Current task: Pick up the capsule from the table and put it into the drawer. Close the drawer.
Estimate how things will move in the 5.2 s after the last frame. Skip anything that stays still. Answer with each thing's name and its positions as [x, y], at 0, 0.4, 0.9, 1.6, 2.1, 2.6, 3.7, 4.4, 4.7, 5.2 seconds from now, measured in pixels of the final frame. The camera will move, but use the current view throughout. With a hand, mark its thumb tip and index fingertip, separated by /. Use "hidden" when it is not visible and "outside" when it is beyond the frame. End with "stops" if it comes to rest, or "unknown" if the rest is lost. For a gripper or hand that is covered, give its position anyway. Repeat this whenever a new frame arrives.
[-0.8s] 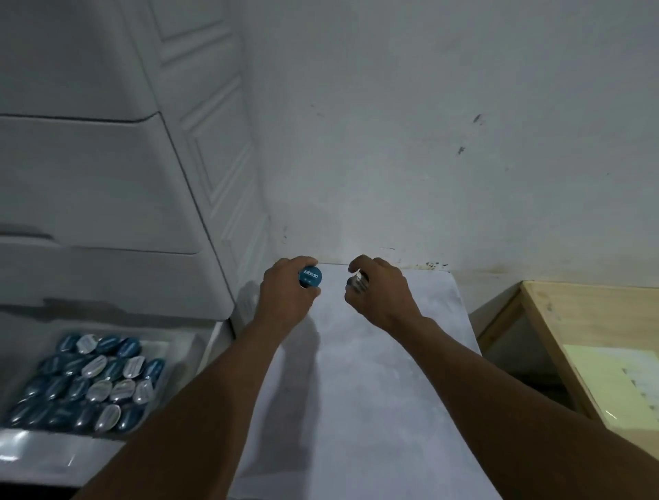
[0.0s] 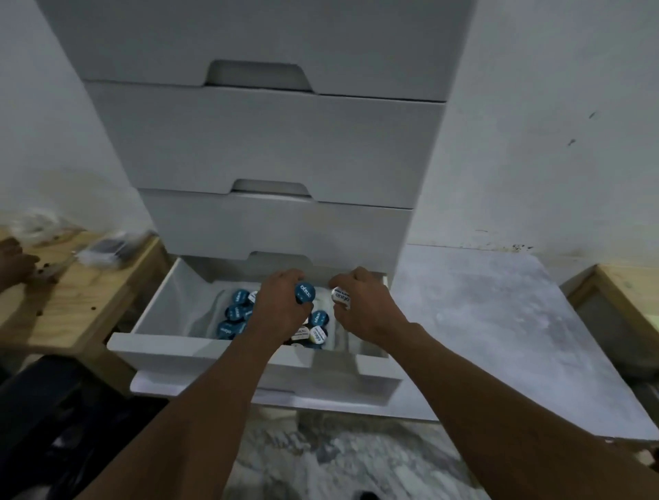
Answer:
blue-lidded capsule: [305, 293] [285, 291] [303, 293] [305, 298] [306, 298] [307, 300] [278, 309] [278, 309] [278, 309] hidden
white-lidded capsule: [341, 296] [317, 296] [322, 298] [320, 300] [318, 300] [318, 301] [294, 310] [294, 310] [294, 310] hidden
white plastic drawer: [263, 345] [263, 345] [263, 345] [263, 345] [263, 345] [263, 345] [263, 345] [266, 349] [271, 339] [280, 306]
left hand: [309, 306]/[305, 280] [284, 299]/[284, 280] [300, 299]/[304, 279] [301, 301]/[305, 284] [302, 300]/[307, 285] [297, 300]/[307, 290] [206, 358]/[215, 342] [192, 424]/[189, 364] [206, 404]/[196, 348] [230, 361]/[218, 307]
right hand: [338, 305]/[331, 281] [314, 304]/[313, 284] [321, 305]/[323, 287] [318, 306]/[320, 285] [324, 301]/[323, 289] [323, 301]/[324, 289] [287, 368]/[298, 353] [255, 412]/[281, 366] [257, 398]/[284, 355] [273, 349]/[295, 307]

